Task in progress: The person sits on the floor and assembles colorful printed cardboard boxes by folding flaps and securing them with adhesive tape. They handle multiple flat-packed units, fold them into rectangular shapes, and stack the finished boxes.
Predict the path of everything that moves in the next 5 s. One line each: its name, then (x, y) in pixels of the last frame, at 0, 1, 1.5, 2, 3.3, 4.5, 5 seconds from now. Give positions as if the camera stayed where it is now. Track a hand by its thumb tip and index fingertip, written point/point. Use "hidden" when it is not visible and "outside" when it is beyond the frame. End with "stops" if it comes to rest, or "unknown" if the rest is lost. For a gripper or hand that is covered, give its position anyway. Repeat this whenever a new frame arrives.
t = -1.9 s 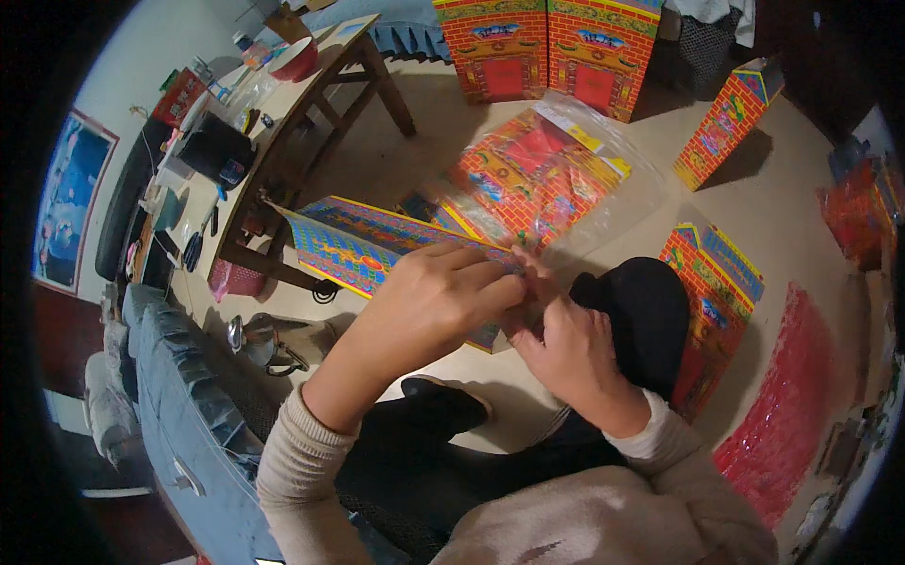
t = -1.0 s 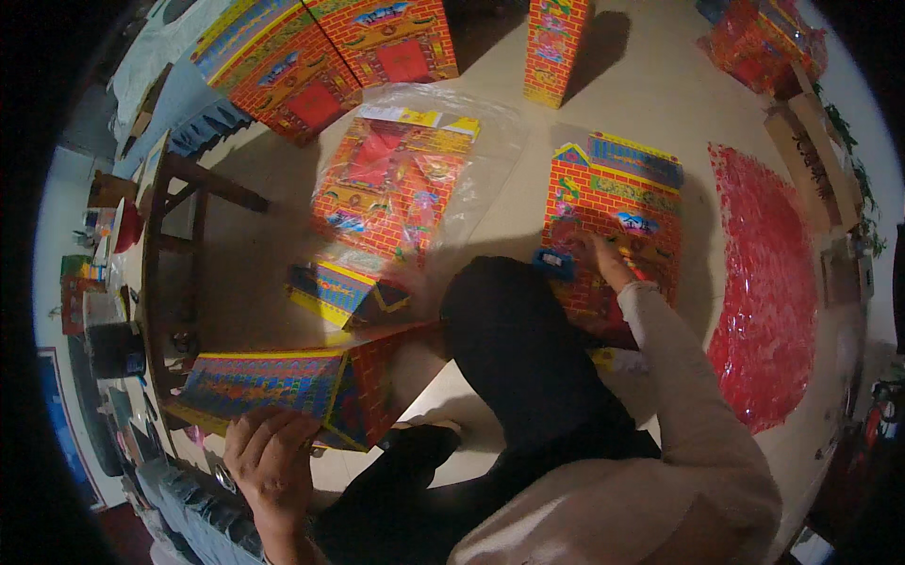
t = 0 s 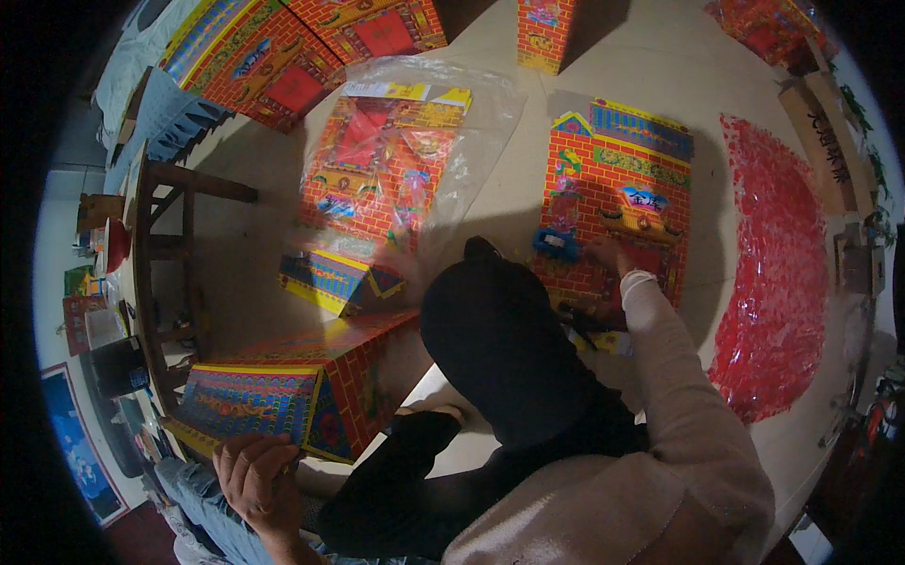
colorful printed cardboard house with blue roof: (308, 387) (280, 408) (276, 411) (251, 411) (214, 449) (219, 432) (226, 427)
left hand: (292, 454)/(284, 451) (302, 448)/(296, 443) (306, 449)/(300, 442) (304, 443)/(299, 436) (299, 437)/(289, 433) (309, 439)/(301, 438) (308, 440)/(296, 433)
right hand: (581, 254)/(580, 252) (583, 250)/(586, 247) (584, 244)/(586, 238) (586, 246)/(587, 239) (331, 411)/(268, 430) (309, 379)/(260, 356) (350, 375)/(334, 382)

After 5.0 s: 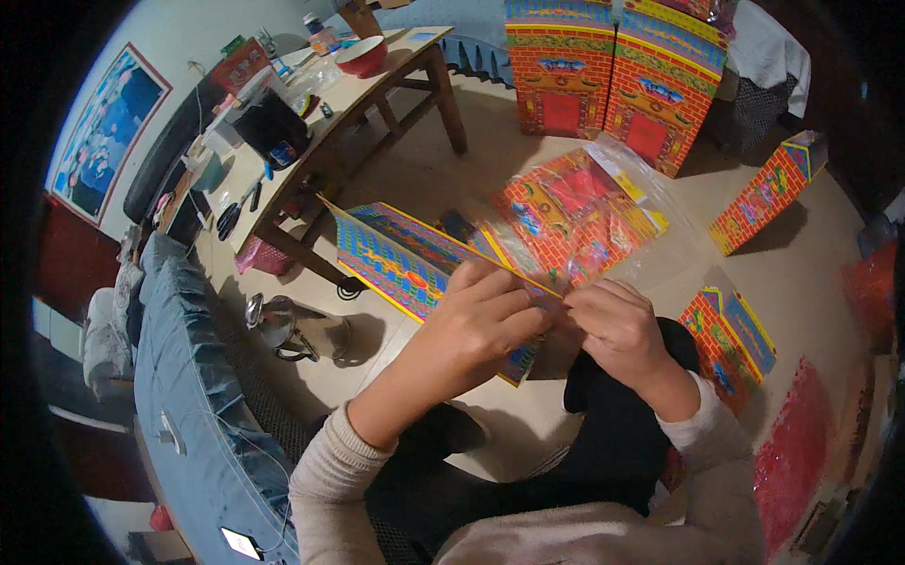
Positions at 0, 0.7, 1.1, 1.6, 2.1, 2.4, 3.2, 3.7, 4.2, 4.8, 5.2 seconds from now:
colorful printed cardboard house with blue roof: (421, 266) (392, 262) (395, 311) (409, 301) (433, 302) (433, 294) (421, 298) (522, 314) (530, 311) (511, 310) (488, 328)
black stapler: hidden hidden hidden hidden hidden hidden hidden hidden (622, 426) (657, 370) (691, 299)
left hand: (522, 338)/(539, 322) (513, 302)/(507, 287) (523, 298)/(525, 287) (571, 286)/(554, 273) (590, 285)/(586, 276) (589, 280)/(584, 272) (570, 290)/(564, 279) (519, 297)/(517, 276) (477, 295)/(485, 274) (513, 292)/(513, 272) (525, 292)/(521, 277)
right hand: (583, 322)/(578, 316) (545, 317)/(554, 314) (563, 304)/(567, 294) (587, 290)/(581, 275) (621, 267)/(617, 251) (618, 268)/(615, 252) (618, 280)/(616, 269) (687, 287)/(689, 280) (624, 436)/(637, 425) (633, 415)/(644, 396) (687, 328)/(710, 288)

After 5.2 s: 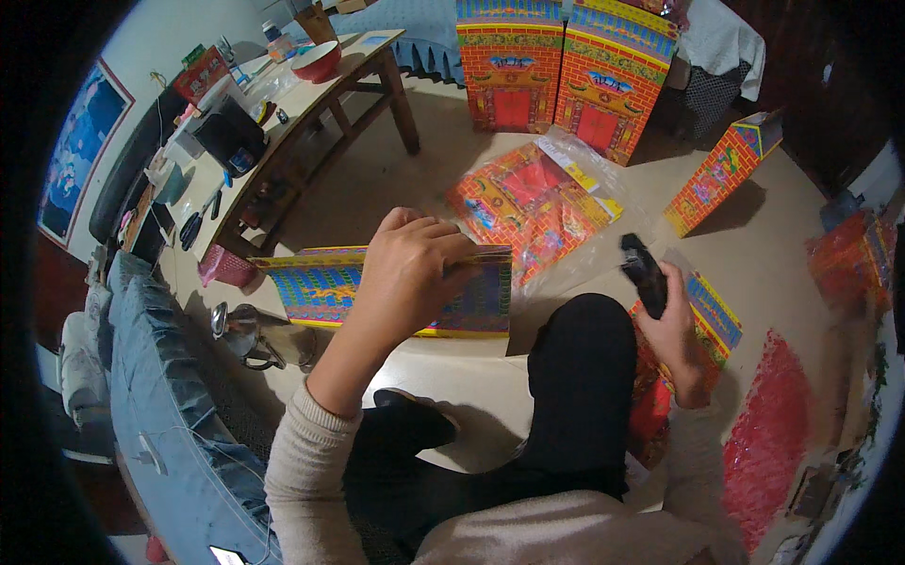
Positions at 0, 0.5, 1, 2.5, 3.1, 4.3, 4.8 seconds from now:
colorful printed cardboard house with blue roof: (438, 311) (357, 300) (356, 302) (354, 299) (501, 287) (491, 287) (500, 290)
black stapler: (643, 275) (559, 262) (544, 262) (625, 270) (592, 423) (589, 432) (589, 432)
left hand: (472, 274)/(467, 260) (476, 274)/(468, 261) (477, 272)/(473, 259) (493, 275)/(487, 259) (457, 261)/(465, 253) (429, 265)/(428, 260) (434, 263)/(437, 259)
right hand: (642, 304)/(661, 263) (591, 293)/(596, 236) (586, 294)/(582, 236) (609, 296)/(628, 280) (586, 428)/(613, 405) (611, 376)/(609, 382) (614, 378)/(612, 381)

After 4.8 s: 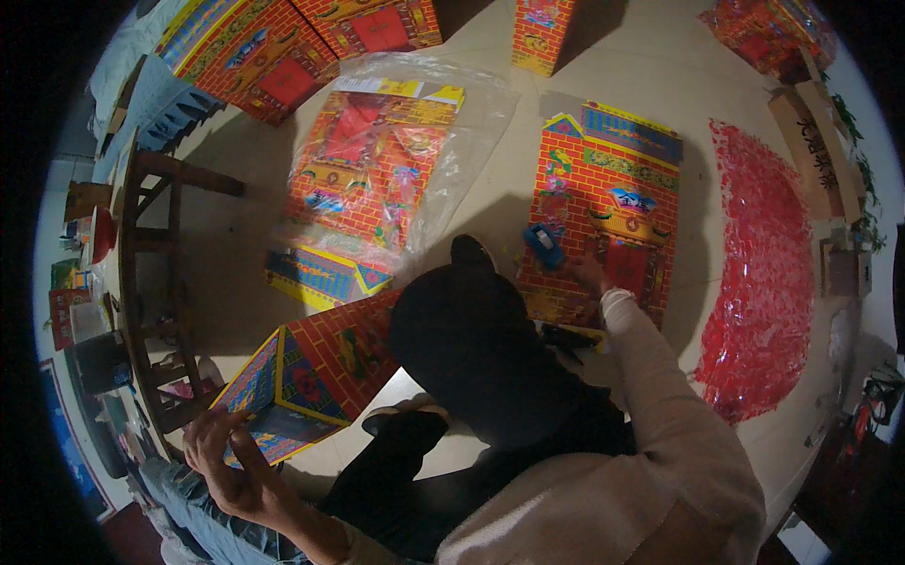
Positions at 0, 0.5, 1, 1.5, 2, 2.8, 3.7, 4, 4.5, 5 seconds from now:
colorful printed cardboard house with blue roof: (311, 374) (277, 399) (262, 449) (228, 479) (230, 473) (233, 472) (233, 471) (233, 472) (249, 451) (241, 453)
left hand: (233, 426)/(233, 418) (251, 425)/(233, 412) (239, 425)/(218, 420) (235, 417)/(217, 416) (237, 420)/(221, 417) (260, 407)/(237, 414) (263, 408)/(240, 419) (258, 408)/(227, 416) (183, 462)/(156, 469) (193, 469)/(191, 463)
right hand: (560, 265)/(560, 267) (540, 269)/(536, 266) (392, 301)/(380, 292) (266, 415)/(254, 409) (258, 401)/(248, 396) (245, 393)/(232, 385) (267, 399)/(236, 414) (260, 405)/(243, 404) (256, 398)/(244, 394) (210, 332)/(215, 323)

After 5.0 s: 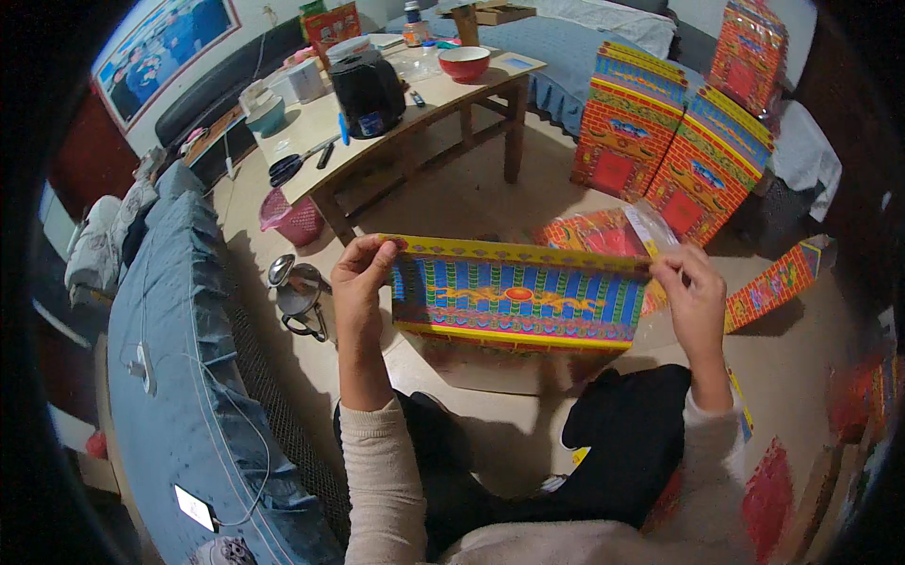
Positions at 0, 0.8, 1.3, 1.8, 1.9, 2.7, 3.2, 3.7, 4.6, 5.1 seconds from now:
colorful printed cardboard house with blue roof: (516, 308) (548, 296) (525, 306) (509, 320) (480, 318) (470, 315) (469, 315) (478, 323) (504, 332) (462, 343)
left hand: (389, 244)/(388, 239) (390, 253)/(397, 249) (364, 269)/(368, 265) (373, 285)/(362, 273) (349, 284)/(336, 273) (346, 281)/(329, 268) (348, 284)/(331, 271) (350, 300)/(346, 296) (402, 298)/(393, 290) (403, 322)/(412, 292)
right hand: (659, 265)/(663, 266) (649, 216)/(644, 214) (660, 244)/(652, 237) (660, 432)/(659, 426) (643, 429)/(638, 426) (629, 441)/(625, 448) (631, 443)/(629, 445) (634, 447)/(631, 446) (504, 349)/(473, 340) (451, 332)/(416, 320)

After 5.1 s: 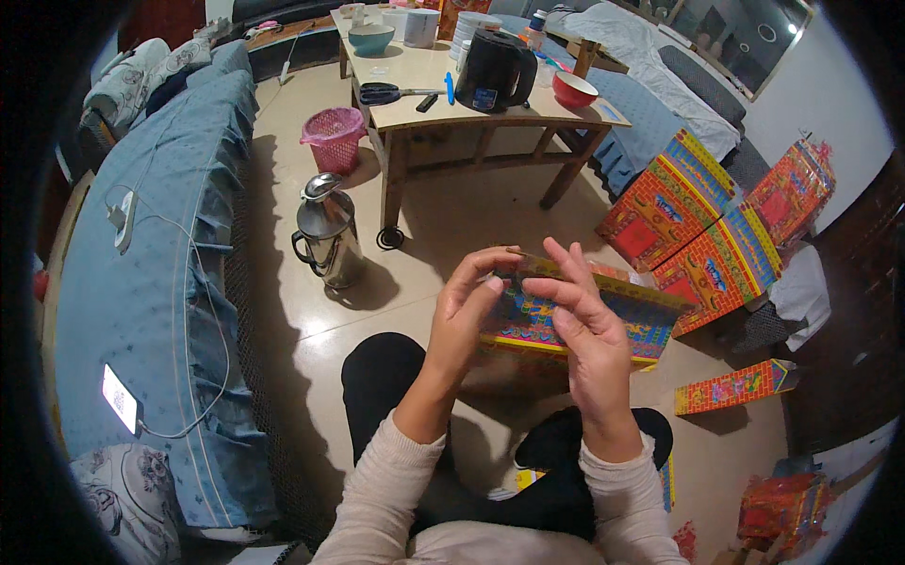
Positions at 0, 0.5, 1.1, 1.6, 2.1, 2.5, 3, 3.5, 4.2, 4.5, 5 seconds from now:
colorful printed cardboard house with blue roof: (544, 325) (540, 327) (549, 333) (546, 327) (537, 330) (535, 330) (537, 329) (557, 330) (566, 331) (574, 342) (638, 325)
left hand: (498, 285)/(513, 262) (511, 301)/(512, 295) (518, 306)/(517, 302) (506, 291)/(500, 259) (503, 289)/(496, 253) (519, 288)/(506, 259) (522, 282)/(512, 268) (520, 289)/(508, 277) (514, 290)/(513, 271) (506, 292)/(502, 280) (497, 293)/(489, 292)
right hand: (556, 309)/(532, 287) (547, 320)/(528, 295) (541, 298)/(552, 273) (558, 276)/(572, 272) (533, 274)/(543, 268) (532, 272)/(541, 266) (535, 268)/(544, 263) (532, 266)/(537, 266) (526, 274)/(532, 264) (543, 287)/(544, 278) (549, 305)/(560, 294)

